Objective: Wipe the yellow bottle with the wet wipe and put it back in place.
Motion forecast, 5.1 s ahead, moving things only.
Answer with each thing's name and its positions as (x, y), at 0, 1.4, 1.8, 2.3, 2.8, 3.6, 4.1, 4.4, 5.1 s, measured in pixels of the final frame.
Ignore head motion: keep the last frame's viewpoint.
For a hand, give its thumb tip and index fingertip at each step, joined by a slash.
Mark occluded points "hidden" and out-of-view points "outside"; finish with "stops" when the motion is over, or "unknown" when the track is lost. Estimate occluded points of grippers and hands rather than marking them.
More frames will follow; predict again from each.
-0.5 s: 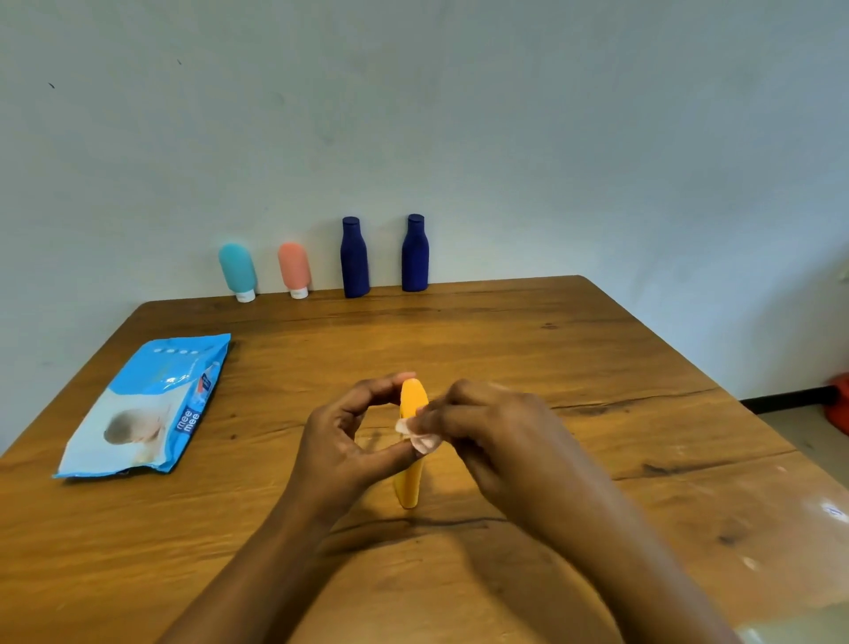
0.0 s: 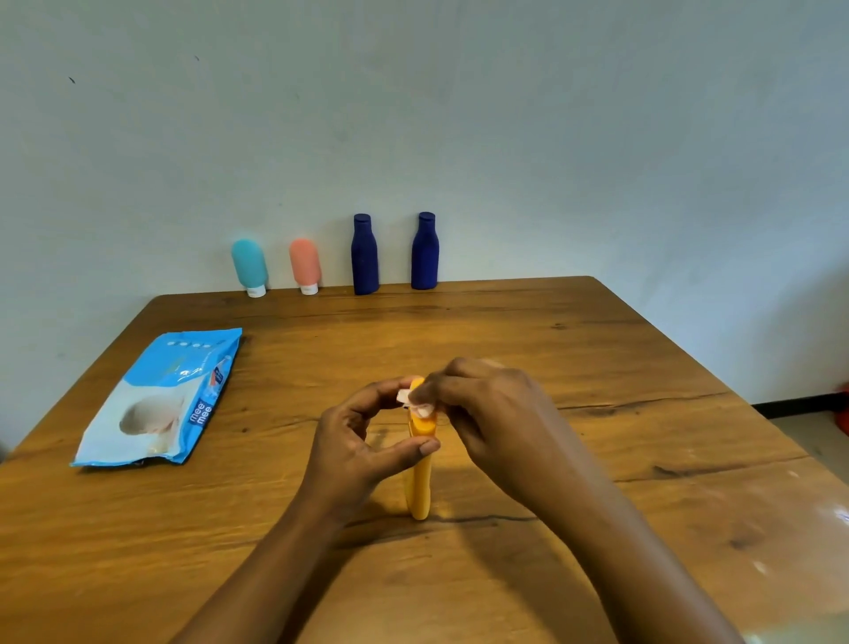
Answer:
yellow lotion bottle: (421, 451) (417, 453) (418, 453) (403, 448) (401, 442) (444, 343) (480, 258) stops
crumpled pinkish wet wipe: (415, 402) (445, 348) (436, 431) (404, 410) (442, 393) (517, 359) (525, 314) (516, 308) (517, 306)
left hand: (443, 443)/(427, 376) (429, 449)/(422, 387) (425, 446)/(428, 381) (396, 428)/(414, 383) (394, 430)/(406, 371) (434, 344)/(430, 330) (474, 257)/(467, 251) stops
right hand: (435, 410)/(402, 390) (464, 340)/(431, 315) (448, 425)/(418, 411) (408, 427)/(396, 410) (455, 406)/(445, 385) (520, 364)/(519, 351) (528, 315)/(527, 304) (519, 311)/(517, 299) (520, 311)/(517, 297)

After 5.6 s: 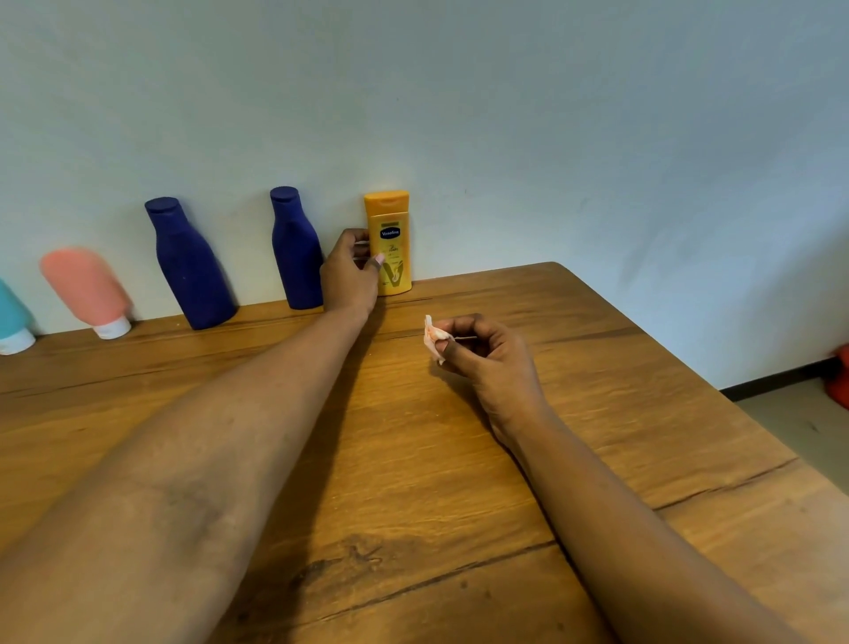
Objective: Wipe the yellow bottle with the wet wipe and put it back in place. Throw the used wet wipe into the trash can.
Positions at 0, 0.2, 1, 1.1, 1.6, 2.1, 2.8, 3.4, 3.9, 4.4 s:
crumpled pinkish wet wipe: (435, 339) (435, 339) (436, 337) (438, 337) (444, 336) outside (190, 642) outside outside hidden
left hand: (378, 249)/(365, 232) (380, 249)/(368, 232) (378, 255)/(364, 234) (377, 256)/(363, 236) (377, 304)/(362, 278) outside outside/(77, 588) outside unknown
right hand: (440, 345)/(435, 323) (440, 345)/(436, 324) (443, 344)/(437, 323) (445, 343)/(439, 322) (449, 342)/(446, 323) outside/(307, 640) outside/(184, 610) outside outside unknown

